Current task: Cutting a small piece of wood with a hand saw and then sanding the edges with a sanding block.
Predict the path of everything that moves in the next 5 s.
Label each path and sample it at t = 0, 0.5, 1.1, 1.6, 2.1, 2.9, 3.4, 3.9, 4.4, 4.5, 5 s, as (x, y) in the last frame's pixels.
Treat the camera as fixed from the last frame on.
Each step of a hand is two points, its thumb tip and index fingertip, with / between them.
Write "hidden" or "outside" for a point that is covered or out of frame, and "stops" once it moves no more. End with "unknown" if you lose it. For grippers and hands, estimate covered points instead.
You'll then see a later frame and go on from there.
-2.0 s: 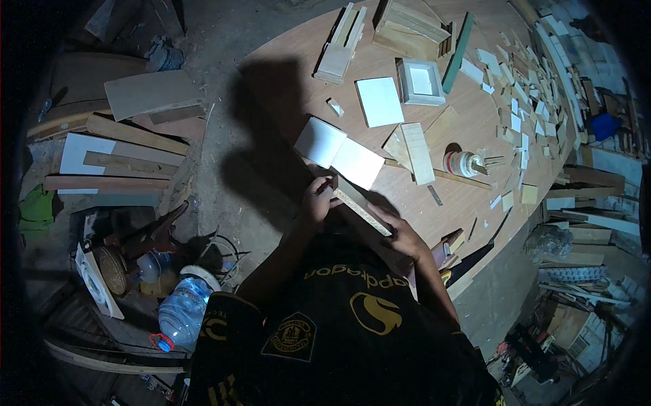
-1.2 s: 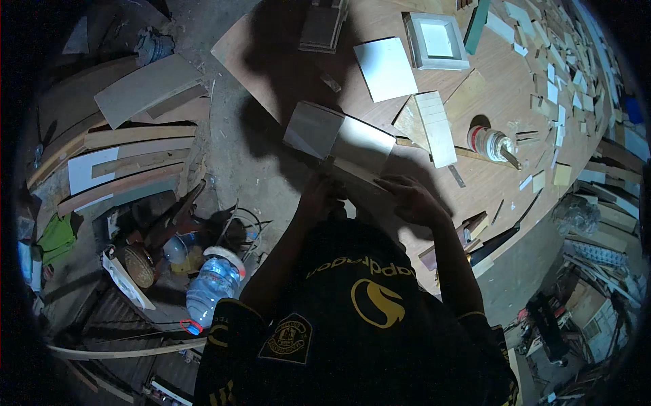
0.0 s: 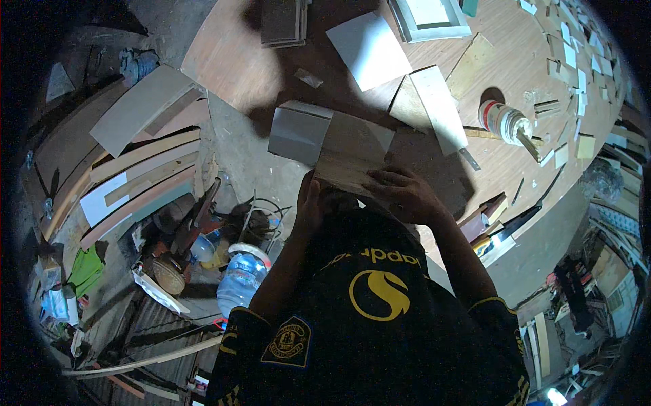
wide grey-brown wooden board: (351, 174) (363, 178) (362, 179) (358, 178) (356, 178) (355, 179) (356, 177) (357, 175) (355, 162) (365, 166) (376, 164)
left hand: (312, 179)/(324, 169) (307, 179)/(315, 168) (304, 178)/(314, 165) (304, 183)/(310, 170) (299, 178)/(310, 168) (303, 179)/(313, 168) (302, 174)/(315, 164) (303, 172)/(315, 162) (314, 162)/(325, 154) (319, 163)/(328, 153) (347, 167)/(353, 158)
right hand: (383, 200)/(367, 185) (398, 210)/(401, 163) (405, 184)/(404, 169) (398, 185)/(396, 172) (397, 188)/(393, 176) (394, 189)/(390, 178) (394, 188)/(391, 176) (395, 181)/(404, 163) (382, 195)/(376, 169) (393, 193)/(387, 171) (400, 178)/(396, 164)

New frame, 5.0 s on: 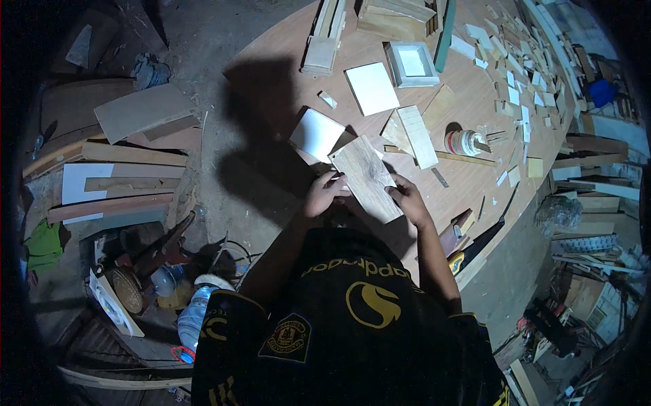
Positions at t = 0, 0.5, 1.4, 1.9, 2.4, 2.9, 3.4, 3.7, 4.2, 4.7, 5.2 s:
wide grey-brown wooden board: (367, 179) (361, 164) (359, 161) (360, 159) (357, 161) (361, 161) (359, 162) (358, 162) (357, 162) (384, 178) (407, 200)
left hand: (344, 179)/(346, 176) (348, 167)/(348, 167) (345, 165)/(344, 164) (344, 165)/(345, 165) (336, 181)/(341, 179) (293, 194)/(297, 196) (287, 204)/(285, 201) (287, 202)/(285, 201) (283, 206)/(283, 204) (273, 207)/(278, 206) (268, 193)/(277, 196)
right hand: (387, 189)/(383, 180) (383, 195)/(393, 149) (381, 196)/(387, 149) (381, 196)/(387, 150) (379, 195)/(387, 150) (381, 195)/(389, 151) (379, 195)/(387, 150) (378, 194)/(386, 150) (377, 195)/(385, 150) (392, 211)/(411, 174) (401, 228)/(427, 198)

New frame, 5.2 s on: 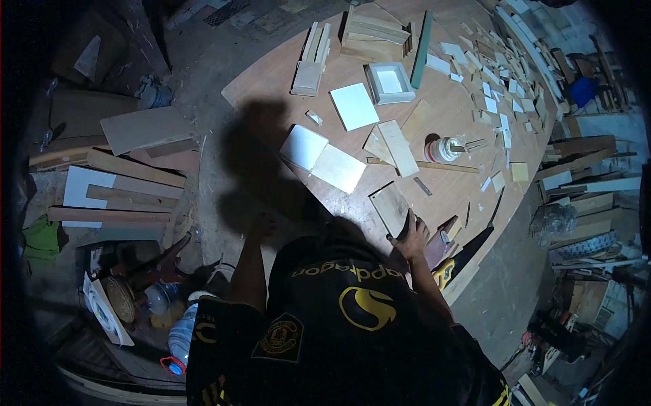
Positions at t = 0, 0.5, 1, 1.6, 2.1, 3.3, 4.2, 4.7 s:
thin cream plywood strip: (398, 148) (400, 147) (398, 152) (402, 185) (390, 182) (380, 156) stops
left hand: (263, 210)/(272, 214) (256, 235)/(263, 237) (262, 255)/(263, 254) (262, 228)/(266, 229) (263, 211)/(268, 214) (358, 205)/(359, 209) (428, 232)/(429, 251) (453, 237)/(428, 266)
right hand: (389, 239)/(413, 209) (404, 166)/(422, 158) (403, 169)/(403, 173) (396, 206)/(393, 203) (382, 203)/(380, 201) (387, 212)/(375, 215) (385, 283)/(388, 255) (387, 281)/(395, 246)

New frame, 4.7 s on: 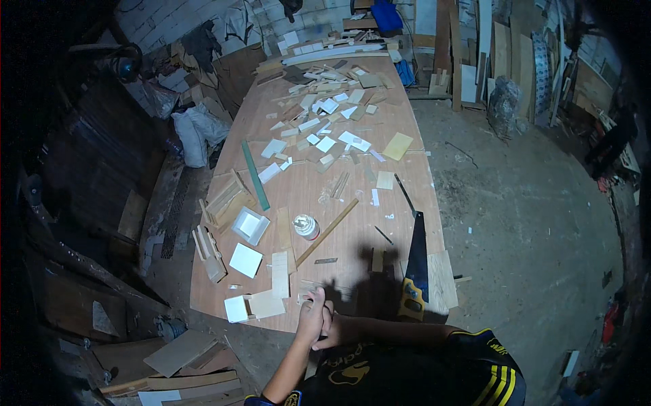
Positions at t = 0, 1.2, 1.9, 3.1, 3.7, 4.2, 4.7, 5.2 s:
left hand: (320, 289)/(325, 323) (314, 318)/(336, 331) (309, 334)/(325, 350) (414, 359)/(413, 360) (498, 330)/(493, 332) (504, 260)/(505, 265) (510, 186)/(510, 191) (473, 148)/(473, 153)
right hand: (318, 352)/(306, 326) (335, 348)/(326, 333) (327, 359)/(317, 347) (436, 380)/(436, 366) (508, 366)/(510, 356) (535, 317)/(532, 310) (541, 210)/(535, 207) (503, 137)/(498, 137)

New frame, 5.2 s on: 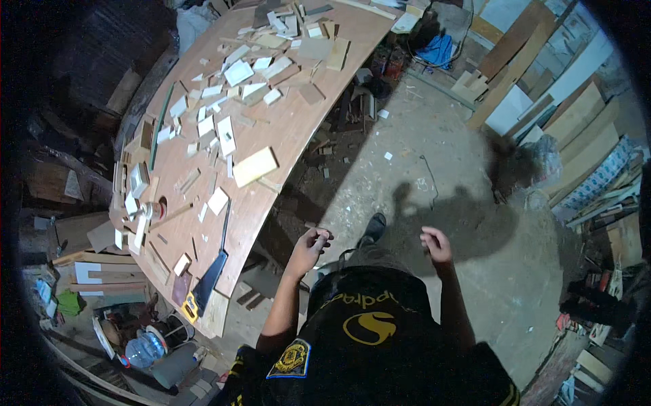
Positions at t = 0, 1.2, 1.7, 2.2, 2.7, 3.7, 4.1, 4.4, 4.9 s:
narrow pale wooden plank: (338, 54) (330, 52) (349, 36) (394, 118) (351, 207) outside outside (170, 391) (148, 330)
left hand: (325, 234)/(328, 237) (336, 79)/(330, 76) (329, 66)/(349, 70) (385, 132)/(383, 130) (355, 229)/(354, 227) outside outside outside (152, 367)/(156, 367)
right hand: (424, 237)/(421, 230) (416, 107)/(413, 109) (371, 55)/(367, 50) (395, 135)/(387, 131) (358, 200)/(347, 197) outside (213, 399)/(209, 392) (180, 384)/(176, 374) (161, 329)/(159, 313)

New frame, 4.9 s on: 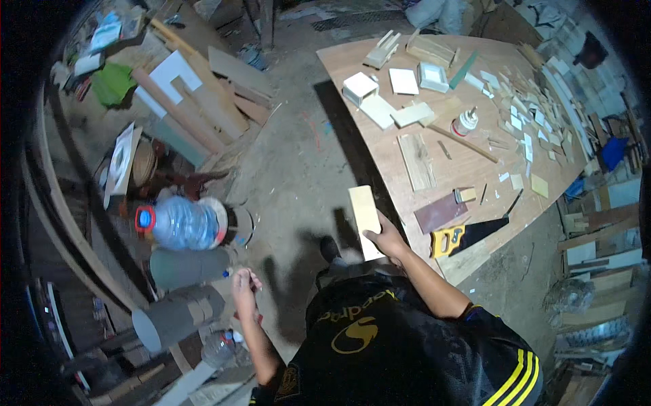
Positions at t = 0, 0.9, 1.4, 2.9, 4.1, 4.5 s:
narrow pale wooden plank: (366, 222) (404, 140) (380, 123) (372, 128) stops
left hand: (245, 270)/(251, 273) (281, 137)/(286, 143) (328, 123)/(329, 127) (360, 128)/(357, 128) (356, 119)/(354, 126) (360, 120)/(356, 119)
right hand: (363, 232)/(367, 210) (403, 151)/(411, 145) (390, 137)/(394, 128) (384, 136)/(382, 126) (392, 151)/(398, 136) (389, 153)/(390, 140)

